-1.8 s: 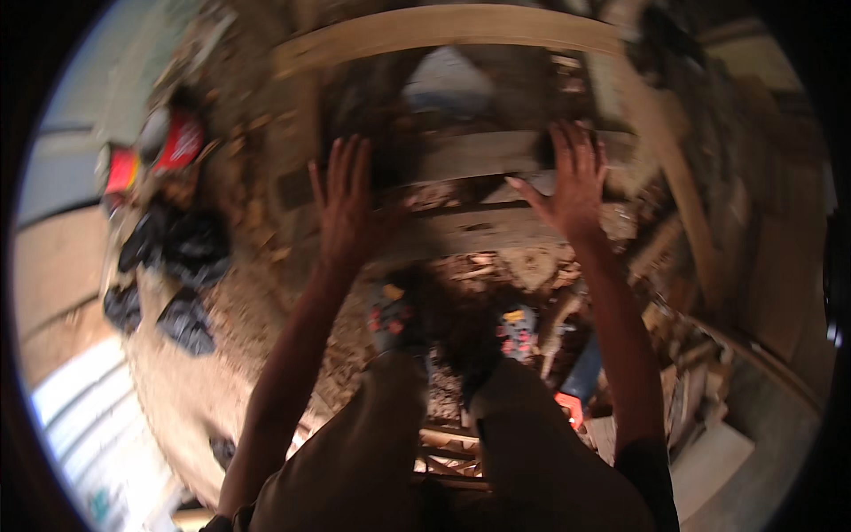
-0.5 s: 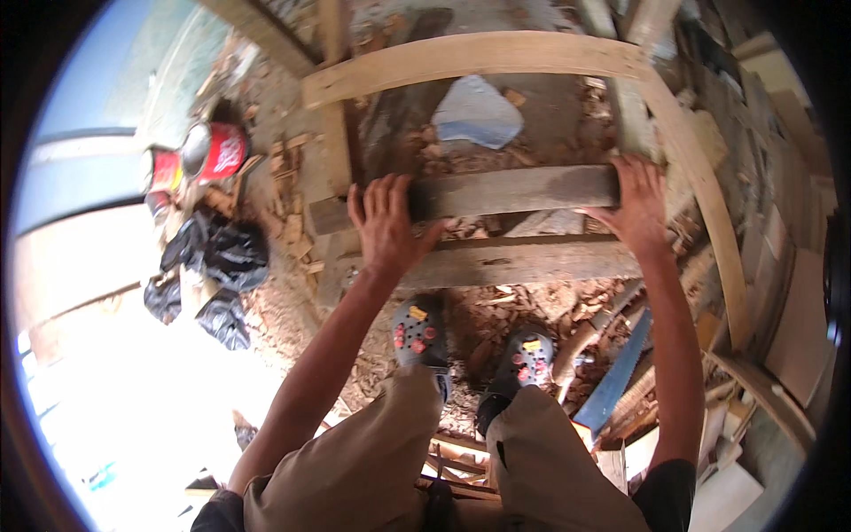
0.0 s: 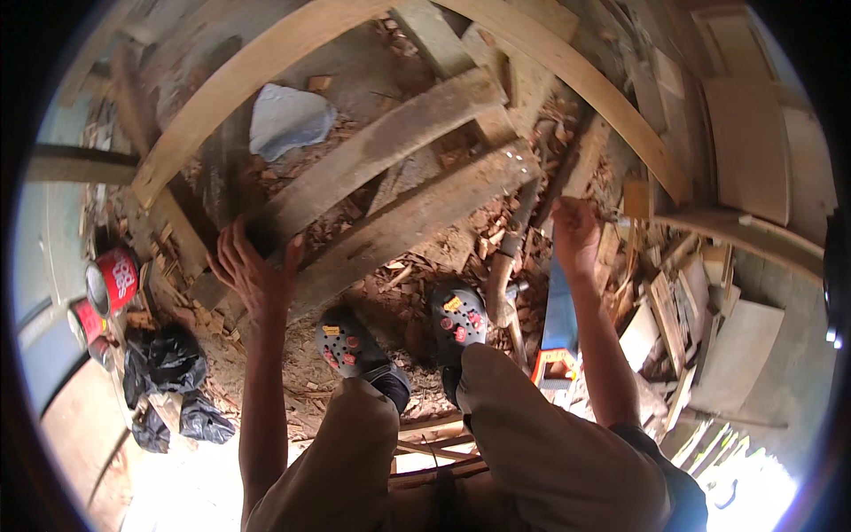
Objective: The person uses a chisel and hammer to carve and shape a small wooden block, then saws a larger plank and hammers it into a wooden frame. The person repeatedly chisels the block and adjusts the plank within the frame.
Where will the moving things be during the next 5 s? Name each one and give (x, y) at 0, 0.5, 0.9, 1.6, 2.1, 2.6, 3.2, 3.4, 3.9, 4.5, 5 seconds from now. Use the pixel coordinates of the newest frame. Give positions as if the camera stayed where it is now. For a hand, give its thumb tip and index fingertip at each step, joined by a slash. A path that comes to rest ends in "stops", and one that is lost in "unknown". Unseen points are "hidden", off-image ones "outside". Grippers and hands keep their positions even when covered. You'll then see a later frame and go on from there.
notched wooden plank: (359, 160) (365, 152) (352, 165) (351, 168) (352, 190) (336, 206) (332, 203) (333, 198) (334, 197) (338, 195) (340, 193)
claw hammer with wooden handle: (516, 323) (515, 319) (556, 310) (494, 18) (490, 63) (534, 90) (525, 78) (521, 75) (526, 76) (520, 81) (518, 82)
left hand: (297, 237)/(238, 213) (353, 197)/(308, 160) (361, 196)/(310, 165) (360, 192)/(311, 170) (374, 206)/(323, 177) (386, 206)/(330, 178) (207, 295)/(199, 292) (214, 298)/(226, 291) (213, 295)/(225, 288) (209, 303)/(214, 292) (209, 305)/(213, 296)
right hand: (551, 204)/(557, 198) (507, 335)/(522, 322) (558, 324)/(561, 317) (529, 38)/(544, 55) (532, 62)/(550, 78) (554, 121)/(565, 118) (515, 107)/(546, 92) (518, 108)/(540, 99) (522, 110)/(545, 99) (510, 114)/(522, 111) (506, 115)/(516, 116)

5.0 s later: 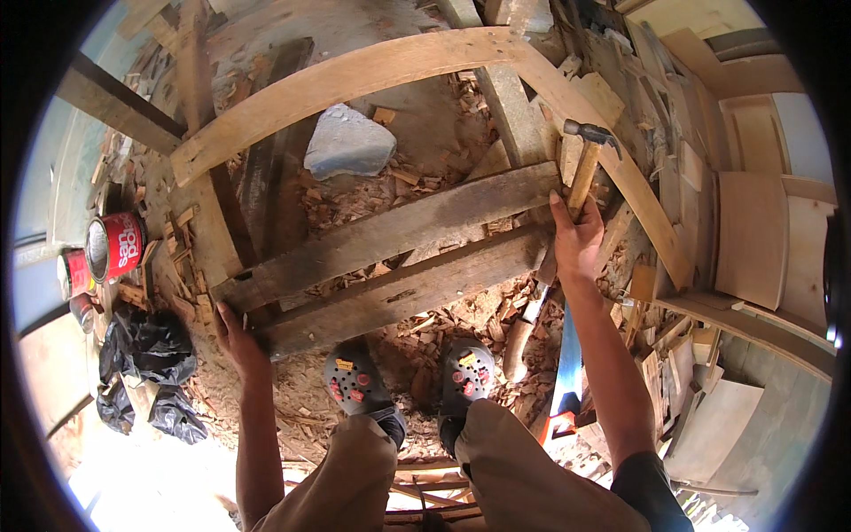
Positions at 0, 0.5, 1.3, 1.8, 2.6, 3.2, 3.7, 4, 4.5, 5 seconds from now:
notched wooden plank: (386, 233) (390, 220) (386, 233) (373, 237) (403, 221) (419, 211) (440, 200) (401, 186) (409, 256) (421, 267)
claw hammer with wooden handle: (584, 174) (595, 187) (559, 231) (556, 230) (589, 259) (572, 240) (566, 303) (557, 329) (532, 349) (537, 344)
left hand: (218, 307)/(221, 297) (215, 302)/(207, 293) (401, 246)/(373, 205) (409, 250)/(374, 201) (393, 250)/(362, 209) (387, 250)/(352, 205) (428, 226)/(406, 197) (365, 177)/(366, 184) (386, 241)/(371, 233) (419, 289)/(401, 250)
right hand: (554, 195)/(561, 195) (578, 190)/(573, 186) (549, 262)/(553, 255) (547, 264)/(555, 260) (577, 285)/(569, 289) (561, 271)/(570, 260) (550, 329)/(549, 329) (546, 358)/(558, 340) (520, 376)/(536, 360) (501, 367)/(516, 349)

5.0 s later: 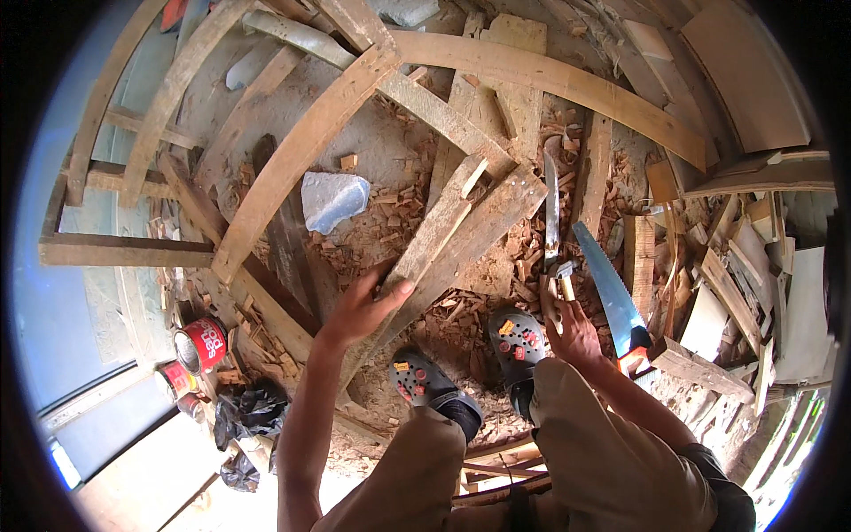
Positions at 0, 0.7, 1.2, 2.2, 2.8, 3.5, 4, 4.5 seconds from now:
notched wooden plank: (412, 266) (410, 279) (297, 406) (415, 429) outside outside outside outside
machete with wooden handle: (552, 229) (552, 230) (607, 282) outside outside outside outside outside
left hand: (409, 284)/(398, 259) (406, 321)/(394, 279) (372, 489)/(253, 354) (459, 450)/(378, 405) outside/(249, 531) outside outside outside
right hand: (548, 325)/(555, 303) (540, 301)/(563, 279) (619, 288)/(603, 309) outside outside outside outside outside

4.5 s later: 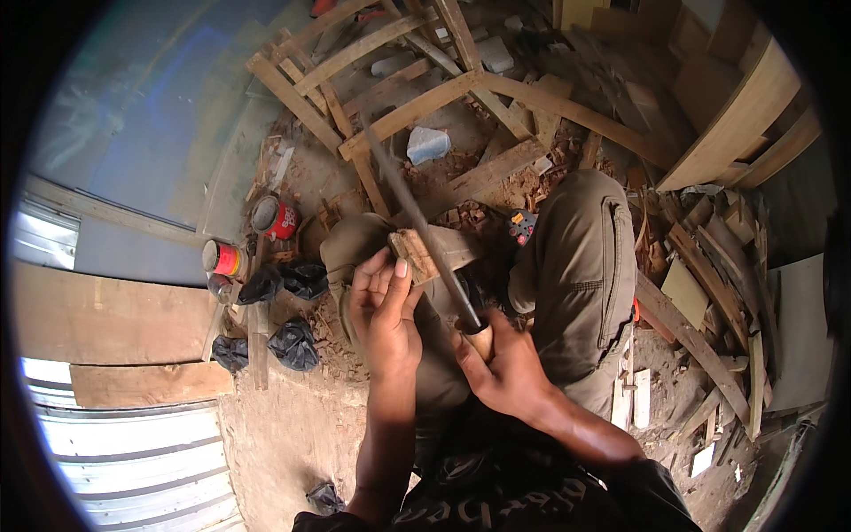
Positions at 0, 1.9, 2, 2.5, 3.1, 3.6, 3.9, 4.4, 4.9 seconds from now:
notched wooden plank: (432, 253) (428, 277) (427, 266) (432, 278) (429, 280) (440, 287) (431, 288) (437, 292) (443, 294)
machete with wooden handle: (425, 239) (425, 270) (471, 203) (407, 271) (451, 217) (430, 286) (438, 279) (412, 298) (374, 278)
left hand: (396, 263)/(386, 247) (392, 291)/(382, 274) (395, 288)/(384, 269) (400, 300)/(386, 281) (406, 306)/(388, 284) (416, 324)/(396, 295) (407, 321)/(389, 292) (404, 322)/(388, 295) (413, 334)/(395, 308)
right hand: (460, 343)/(470, 319) (458, 359)/(473, 344) (466, 358)/(477, 332) (459, 369)/(469, 337) (471, 370)/(481, 336) (474, 374)/(485, 355) (478, 375)/(489, 353) (470, 381)/(482, 360) (472, 385)/(485, 367)

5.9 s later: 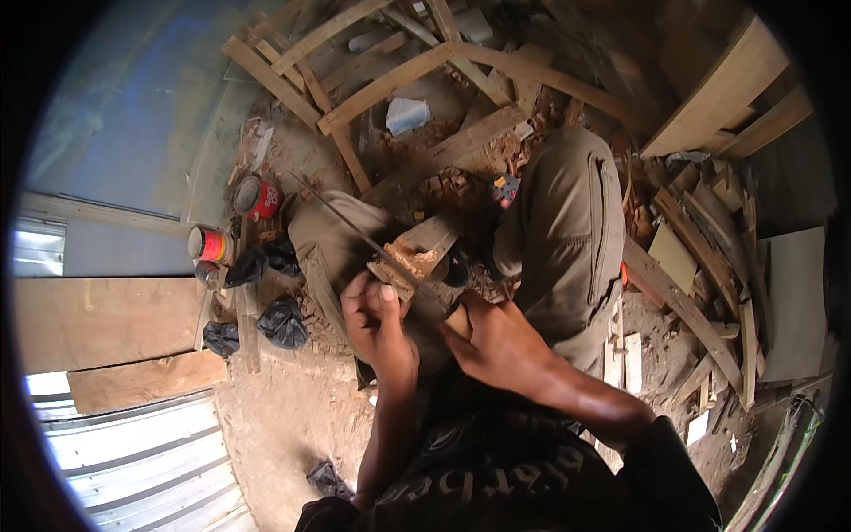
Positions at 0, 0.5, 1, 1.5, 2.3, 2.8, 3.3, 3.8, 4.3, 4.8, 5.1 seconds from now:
notched wooden plank: (414, 257) (429, 255) (426, 260) (417, 244) (423, 242) (417, 257) (419, 252) (414, 262) (409, 257) (417, 251) (409, 253)
machete with wooden handle: (386, 257) (341, 233) (414, 266) (390, 232) (359, 228) (397, 262) (372, 237) (406, 269) (388, 265) (364, 236) (368, 231)
left hand: (387, 287)/(369, 270) (403, 293)/(373, 271) (401, 289)/(369, 265) (381, 268)/(365, 247) (385, 275)/(363, 254) (385, 283)/(363, 264) (380, 285)/(358, 266) (378, 288)/(361, 272) (366, 282)/(352, 269) (372, 279)/(359, 262) (359, 282)/(347, 266)
right hand: (455, 332)/(464, 307) (462, 344)/(474, 320) (463, 337)/(473, 320) (460, 327)/(470, 306) (453, 336)/(461, 312) (454, 339)/(463, 321) (452, 337)/(458, 318) (449, 344)/(459, 321) (445, 341)/(455, 326) (440, 344)/(454, 323) (443, 335)/(452, 317)

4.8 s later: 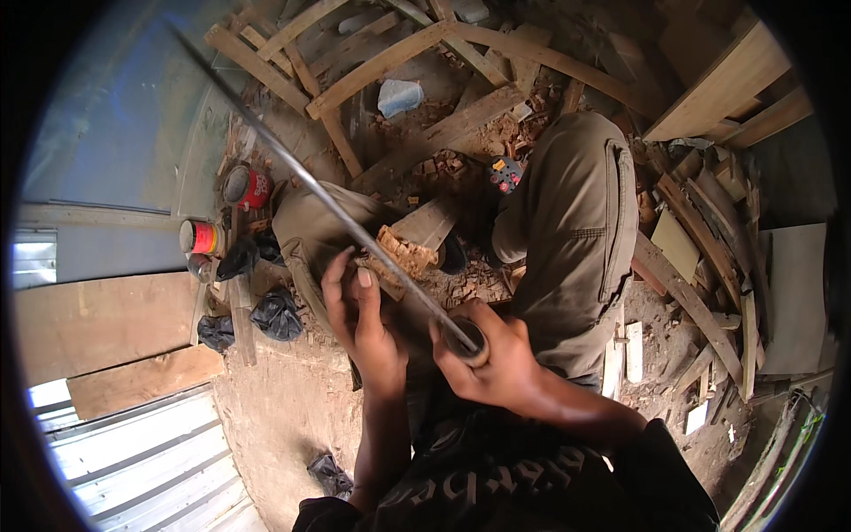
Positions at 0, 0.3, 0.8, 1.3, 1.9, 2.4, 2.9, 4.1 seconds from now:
notched wooden plank: (411, 243) (402, 246) (400, 254) (406, 253) (409, 260) (455, 252) (428, 219) (376, 128)
machete with wooden handle: (352, 229) (357, 223) (380, 263) (356, 246) (390, 270) (438, 249) (479, 111) (482, 148)
left hand: (362, 276)/(348, 256) (348, 279)/(336, 261) (354, 282)/(343, 270) (359, 287)/(346, 269) (366, 293)/(350, 274) (478, 301)/(415, 264) (445, 250)/(383, 207) (304, 82)/(304, 91)
right hand: (438, 344)/(452, 321) (440, 333)/(450, 313) (448, 336)/(458, 316) (444, 340)/(452, 319) (453, 339)/(465, 316) (507, 316)/(522, 291) (508, 206)/(532, 199) (491, 183)/(503, 193)

